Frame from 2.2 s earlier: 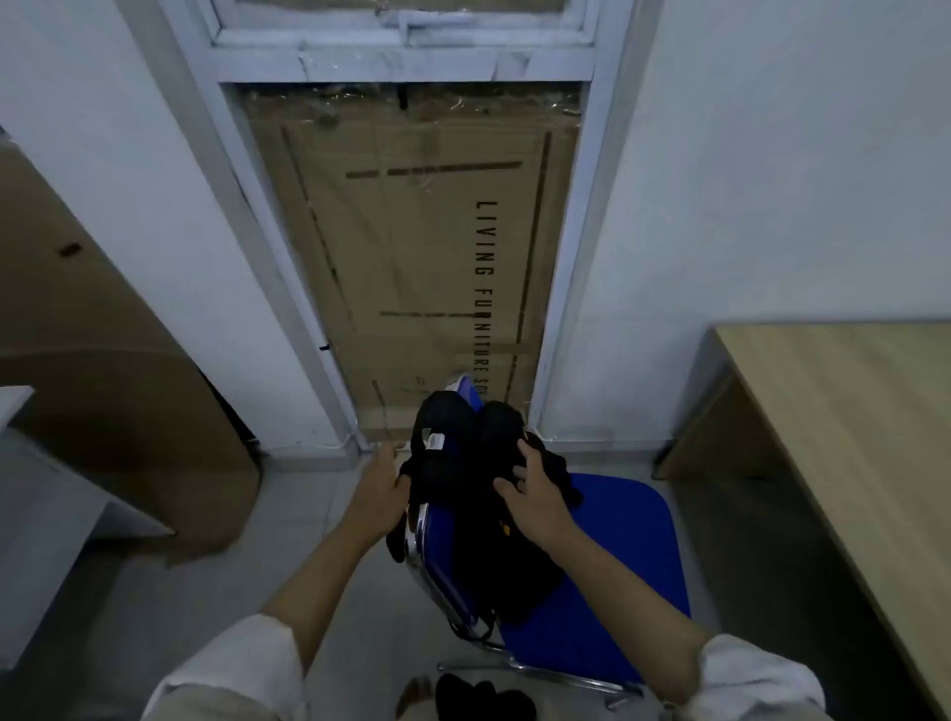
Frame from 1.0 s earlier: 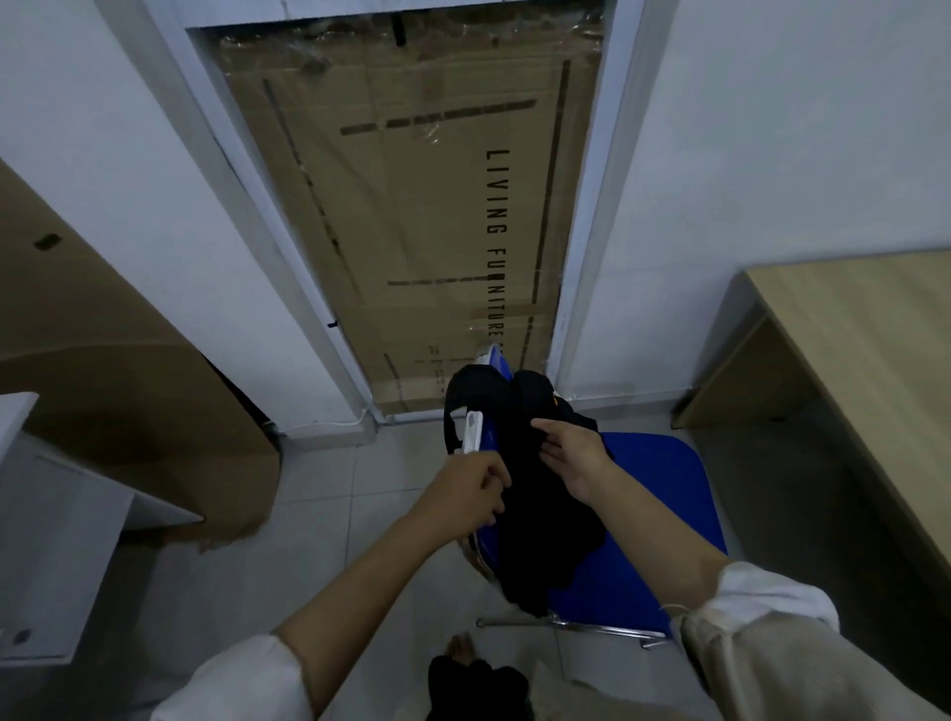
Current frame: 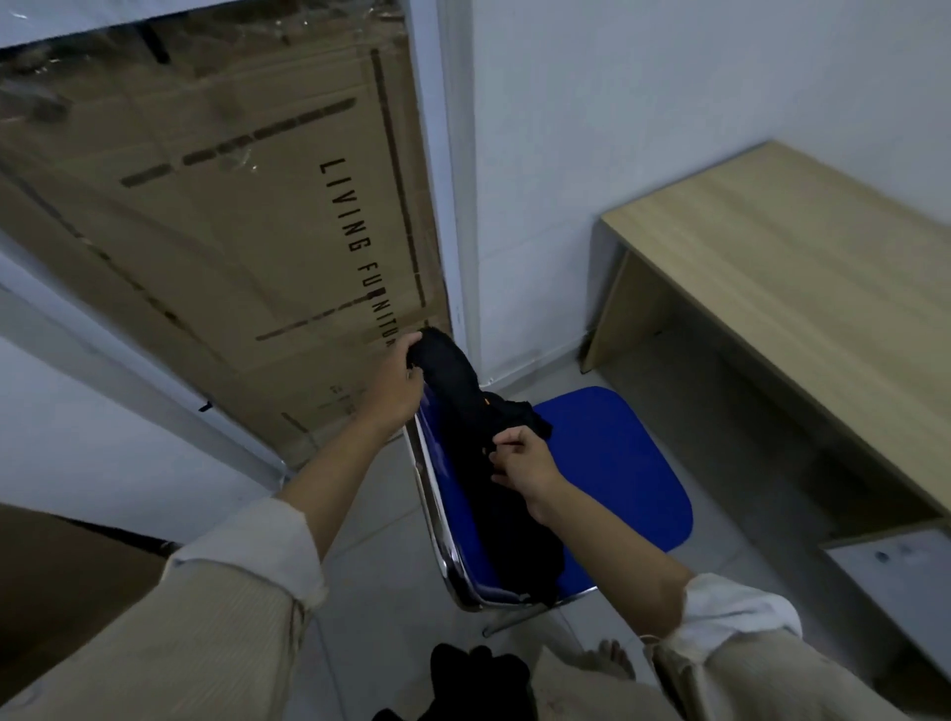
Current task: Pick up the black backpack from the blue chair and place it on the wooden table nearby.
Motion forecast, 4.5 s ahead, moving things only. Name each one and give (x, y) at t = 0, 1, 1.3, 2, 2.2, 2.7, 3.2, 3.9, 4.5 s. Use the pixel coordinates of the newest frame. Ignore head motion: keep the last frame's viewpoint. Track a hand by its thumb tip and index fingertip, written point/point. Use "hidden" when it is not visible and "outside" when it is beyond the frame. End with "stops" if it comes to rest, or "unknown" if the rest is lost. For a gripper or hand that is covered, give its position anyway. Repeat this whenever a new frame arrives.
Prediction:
black backpack: (495, 461) (509, 484) (518, 471) (665, 433) (739, 395) (935, 285) outside (917, 136) (798, 144)
left hand: (411, 365)/(419, 332) (495, 439)/(494, 442) (527, 412)/(528, 419) (683, 301)/(687, 318) (779, 244)/(799, 265) outside outside outside (753, 133)/(709, 136)
right hand: (501, 453)/(496, 446) (498, 494)/(528, 459) (510, 500)/(544, 452) (752, 391)/(740, 375) (807, 367)/(833, 334) outside outside outside (891, 98)/(856, 116)

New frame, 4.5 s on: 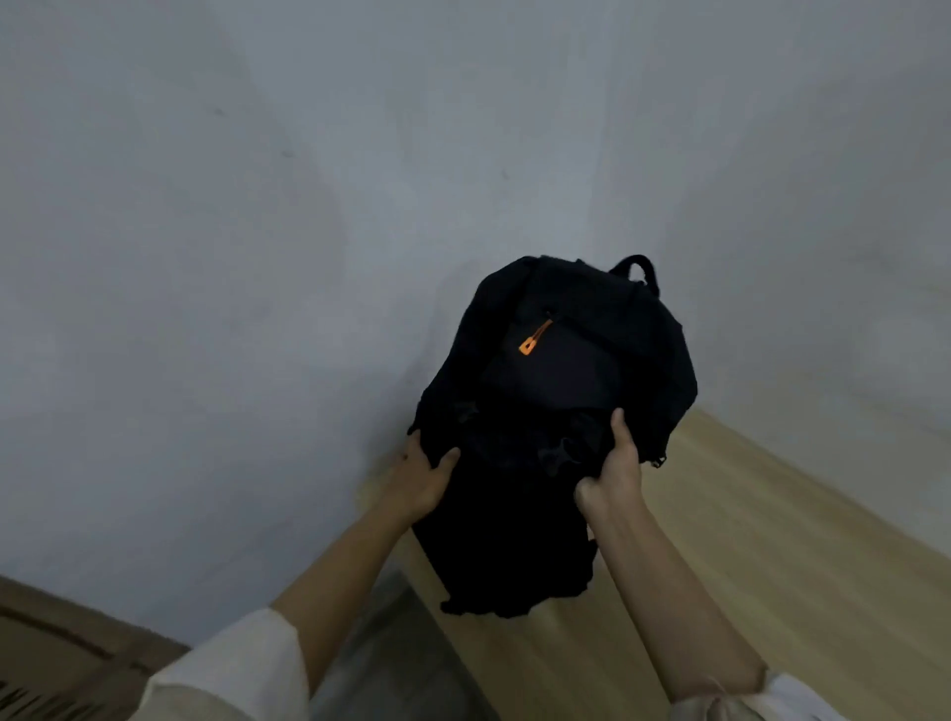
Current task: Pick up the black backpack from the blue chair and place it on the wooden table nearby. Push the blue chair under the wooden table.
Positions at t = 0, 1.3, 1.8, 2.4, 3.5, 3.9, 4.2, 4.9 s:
black backpack: (535, 431) (561, 434) (556, 423) (546, 426) stops
left hand: (458, 444)/(423, 431) (547, 507)/(520, 447) (535, 487)/(515, 428) (506, 540)/(495, 476) outside outside outside outside
right hand: (604, 405)/(583, 408) (553, 473)/(611, 437) (547, 460)/(601, 425) (548, 501)/(604, 459) outside outside unknown

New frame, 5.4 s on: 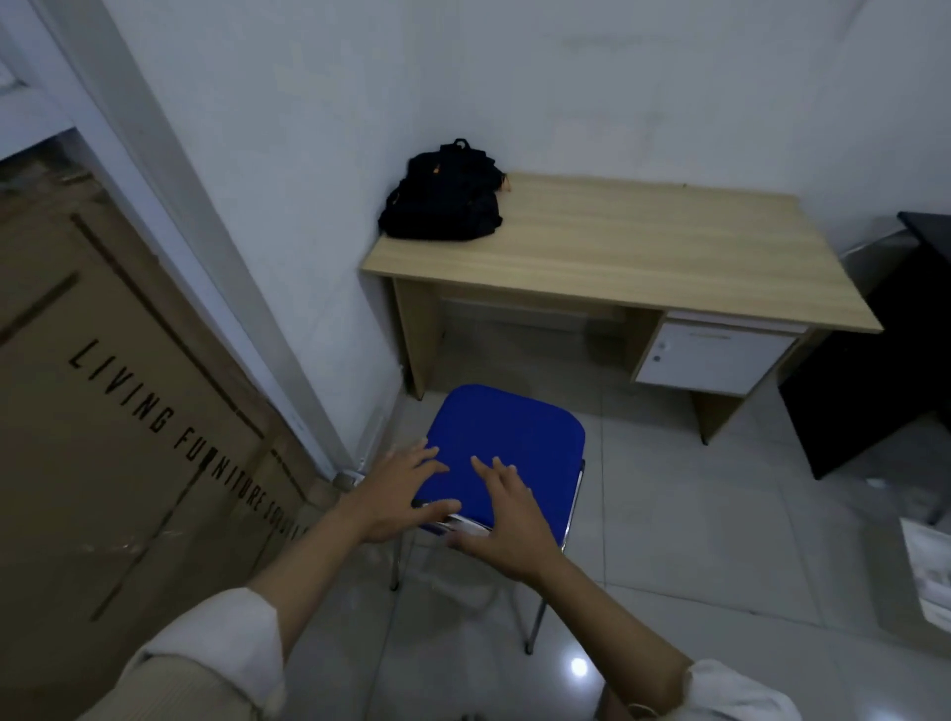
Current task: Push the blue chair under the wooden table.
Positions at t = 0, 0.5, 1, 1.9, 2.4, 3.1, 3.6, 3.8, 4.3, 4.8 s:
blue chair with metal frame: (490, 476) (490, 476) (495, 464) (517, 405) (546, 349) (560, 317) (547, 303) (544, 303) (546, 308) (547, 316)
left hand: (458, 504)/(447, 465) (410, 503)/(432, 491) (423, 490)/(440, 484) (470, 427)/(481, 426) (506, 363)/(515, 362) (526, 317)/(533, 316) (518, 275)/(526, 277) (518, 272)/(527, 274) (522, 275)/(529, 277) (540, 285)/(549, 243)
right hand: (440, 534)/(474, 455) (489, 534)/(469, 502) (507, 521)/(490, 498) (542, 447)/(531, 432) (573, 377)/(560, 367) (593, 329)/(578, 320) (586, 291)/(568, 281) (581, 284)/(568, 277) (584, 286)/(572, 278) (568, 291)/(577, 249)

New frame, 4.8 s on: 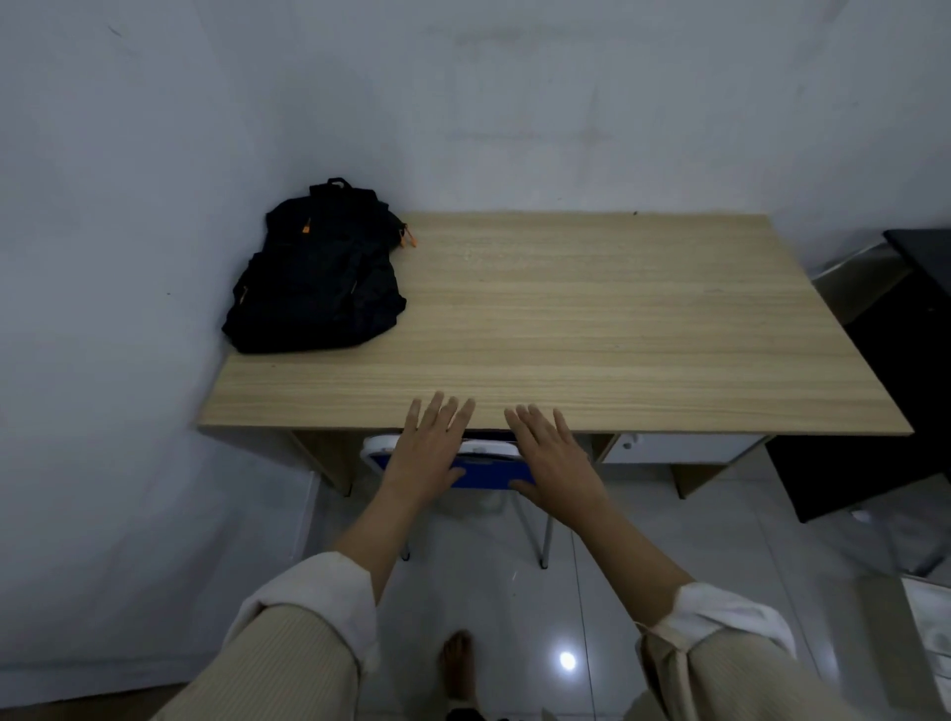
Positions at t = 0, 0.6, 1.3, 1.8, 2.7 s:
left hand: (463, 463)/(467, 396) (465, 530)/(465, 446) (463, 519)/(448, 435) (438, 489)/(450, 428) (428, 468)/(450, 423)
right hand: (506, 475)/(512, 406) (539, 540)/(548, 450) (558, 504)/(523, 434) (567, 479)/(536, 428) (598, 476)/(562, 430)

